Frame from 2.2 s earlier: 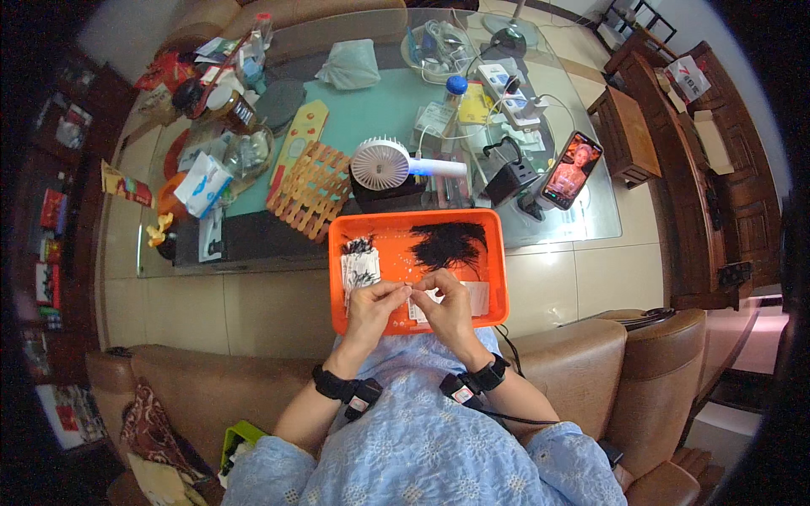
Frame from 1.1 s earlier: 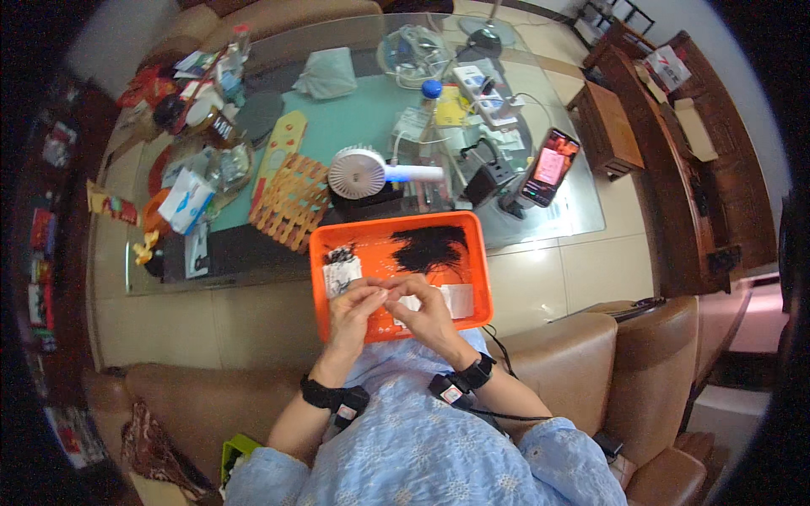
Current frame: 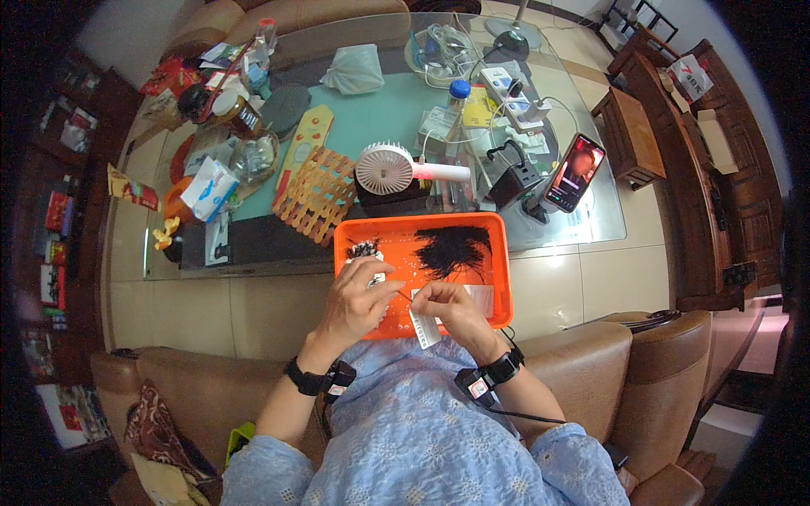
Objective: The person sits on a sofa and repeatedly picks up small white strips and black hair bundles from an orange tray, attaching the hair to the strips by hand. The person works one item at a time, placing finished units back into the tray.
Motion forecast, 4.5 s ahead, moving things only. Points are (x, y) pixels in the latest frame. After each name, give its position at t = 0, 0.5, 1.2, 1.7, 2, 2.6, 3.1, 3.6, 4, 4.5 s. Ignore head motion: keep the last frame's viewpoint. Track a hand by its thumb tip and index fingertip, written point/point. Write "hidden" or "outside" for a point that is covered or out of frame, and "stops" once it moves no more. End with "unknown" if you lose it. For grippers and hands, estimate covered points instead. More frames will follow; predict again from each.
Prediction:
left hand: (387, 291)/(393, 283) (397, 298)/(398, 294) (401, 299)/(402, 304) (399, 306)/(399, 304) (400, 300)/(403, 299) (406, 308)/(405, 307) (402, 306)/(404, 304) (407, 302)/(409, 300) stops

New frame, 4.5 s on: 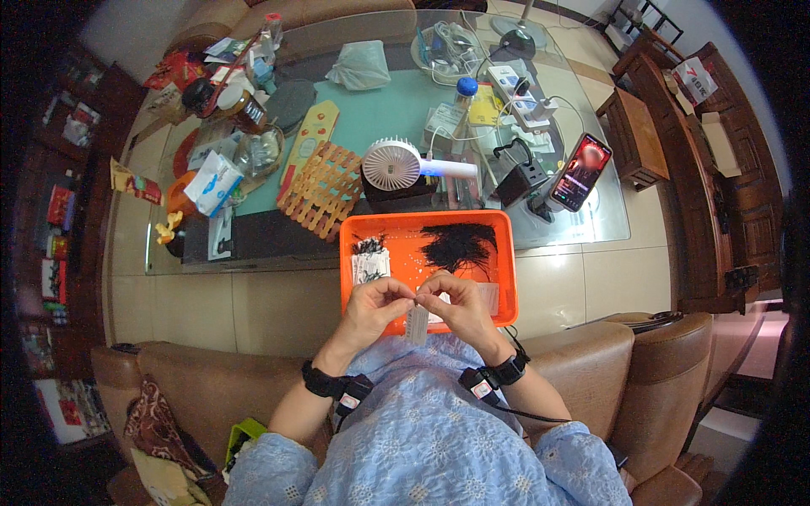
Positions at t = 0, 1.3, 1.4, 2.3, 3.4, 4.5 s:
white paper tag: (416, 324) (423, 335) (422, 336) (369, 291) hidden hidden
thin black string: (415, 300) (419, 304) (417, 304) (377, 279) hidden hidden
white paper tag: hidden hidden hidden hidden (424, 302) (392, 296)
left hand: (411, 302)/(412, 294) (417, 315)/(412, 293) (417, 316)/(412, 292) (381, 295)/(374, 278) (419, 295)/(414, 288) (384, 283)/(381, 282)
right hand: (421, 300)/(419, 299) (422, 308)/(423, 310) (419, 310)/(420, 311) (452, 269)/(449, 267) (456, 277)/(459, 273) (451, 276)/(454, 271)

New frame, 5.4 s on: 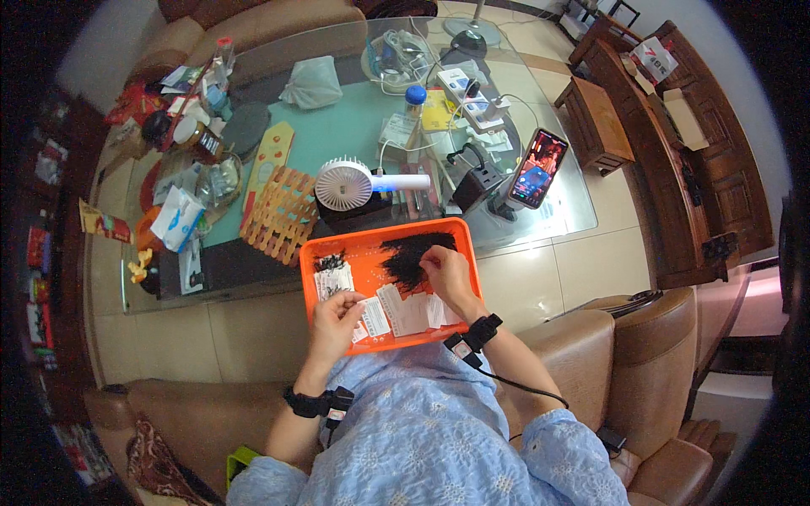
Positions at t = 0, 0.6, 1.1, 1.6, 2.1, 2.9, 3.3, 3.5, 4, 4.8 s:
white paper tag: (373, 316) (378, 309) (372, 312) (369, 315) (377, 317) (378, 331) (383, 317) (382, 318) (381, 321) (389, 347)
thin black string: (419, 266) (388, 301) (378, 320) (376, 322) (378, 318) hidden hidden hidden hidden (364, 320)
left hand: (362, 307)/(364, 300) (369, 305)/(367, 300) (364, 306)/(360, 301) (359, 305)/(357, 300) (367, 315)/(365, 305) (367, 313)/(369, 306) (374, 316)/(378, 312) (375, 315)/(378, 313) (371, 316)/(375, 314) (353, 307)/(358, 307)
right hand: (425, 265)/(426, 262) (389, 317)/(395, 311) (381, 332)/(386, 328) (383, 334)/(388, 331) (383, 324)/(387, 320) (385, 322)/(383, 322) (387, 318)/(388, 318) (386, 320)/(387, 320) (386, 322)/(388, 321) (372, 325)/(367, 321)

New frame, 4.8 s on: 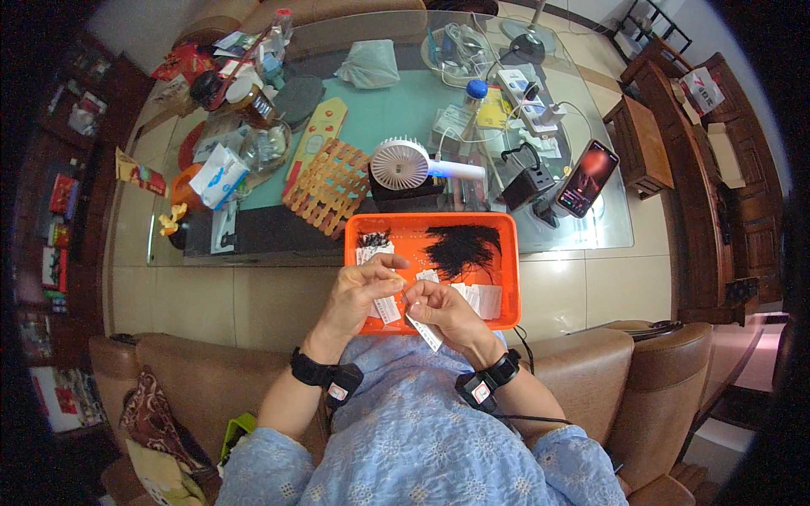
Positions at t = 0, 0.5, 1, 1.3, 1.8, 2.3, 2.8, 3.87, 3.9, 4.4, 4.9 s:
white paper tag: (425, 331) (430, 333) (435, 328) (429, 320) (439, 321) (433, 320) hidden (425, 324) stops
left hand: (396, 286)/(401, 287) (391, 292)/(401, 281) (407, 303)/(407, 300) (409, 303)/(406, 301) (408, 299)/(403, 298) (408, 297)/(403, 295) (404, 298)/(405, 301) (404, 309)/(402, 306) (405, 308)/(402, 306) (408, 301)/(410, 299) (410, 305)/(410, 302)
right hand: (412, 307)/(407, 302) (417, 308)/(416, 308) (428, 301)/(423, 298) (421, 302)/(418, 297) (434, 294)/(426, 286) (427, 295)/(418, 289) (419, 303)/(416, 298) (416, 310)/(419, 307) (417, 309)/(420, 306) (420, 301)/(416, 304) (420, 303)/(417, 304)

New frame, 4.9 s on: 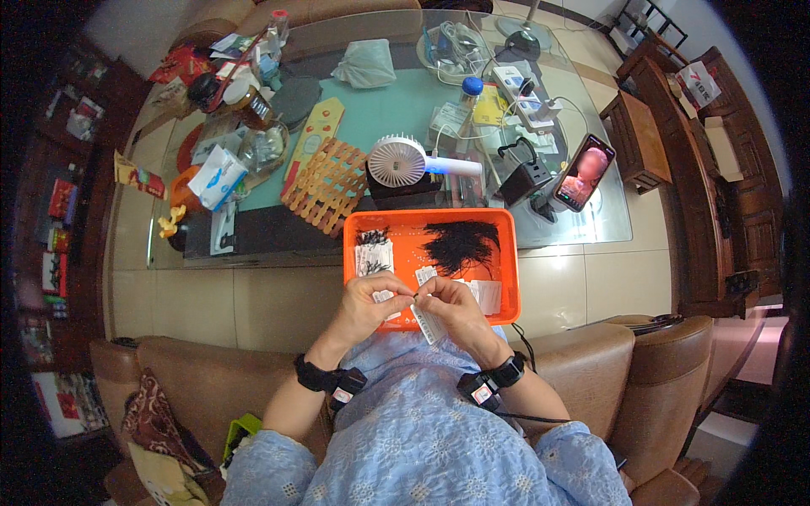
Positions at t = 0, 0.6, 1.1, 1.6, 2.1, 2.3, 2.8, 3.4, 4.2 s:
white paper tag: (428, 324) (415, 321) (418, 325) (406, 327) (415, 332) (416, 332) (371, 283) hidden hidden
thin black string: (415, 296) (413, 295) (420, 299) (425, 295) (423, 298) (424, 295) (378, 270) hidden hidden
left hand: (410, 301)/(409, 298) (409, 293)/(412, 288) (413, 302)/(416, 294) (415, 304)/(411, 277) (418, 308)/(415, 283) (420, 308)/(416, 287) (379, 285)/(372, 265) (418, 284)/(411, 274) (400, 280)/(397, 277)
right hand: (420, 298)/(417, 300) (422, 302)/(424, 297) (423, 298)/(420, 299) (430, 288)/(427, 293) (430, 297)/(426, 295) (427, 298)/(424, 300) (448, 271)/(444, 269) (459, 267)/(455, 264) (445, 280)/(448, 281)

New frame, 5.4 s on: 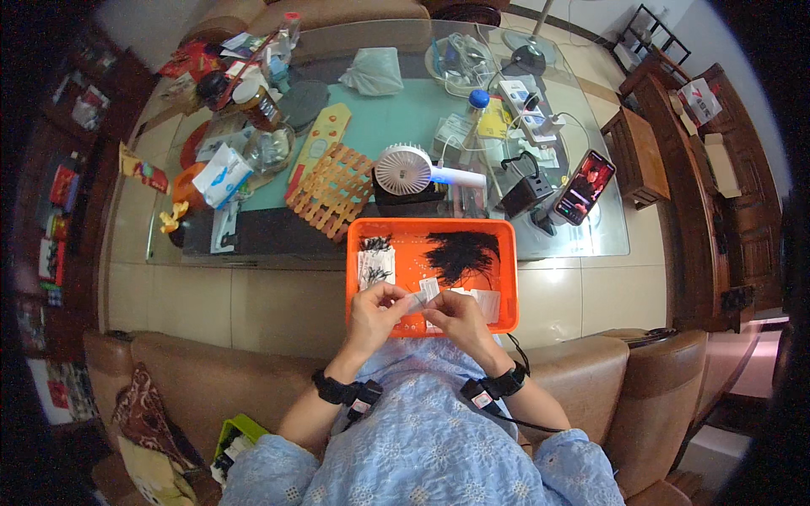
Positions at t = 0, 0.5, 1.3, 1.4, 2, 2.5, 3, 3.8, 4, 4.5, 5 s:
white paper tag: (415, 301) (414, 310) (419, 305) (419, 306) (399, 311) (420, 328) (428, 331) (421, 318) (420, 319) (421, 322) (425, 331)
thin black string: (424, 304) (422, 311) hidden hidden hidden (403, 302) (408, 300) (409, 295) (408, 296) (411, 302) (413, 303)
left hand: (409, 300)/(407, 297) (409, 302)/(410, 297) (415, 301)/(417, 300) (414, 302)/(417, 301) (396, 298)/(400, 297) (395, 292)/(398, 291) (389, 294)/(397, 287) (406, 303)/(408, 301) stops
right hand: (426, 311)/(429, 313) (429, 314)/(424, 312) (424, 303)/(422, 306) (424, 302)/(423, 306) (408, 305)/(405, 305) (411, 304)/(410, 308) (417, 306)/(416, 312) (416, 305)/(416, 296) (414, 305)/(414, 296) (416, 304)/(418, 304) (419, 305)/(415, 307)

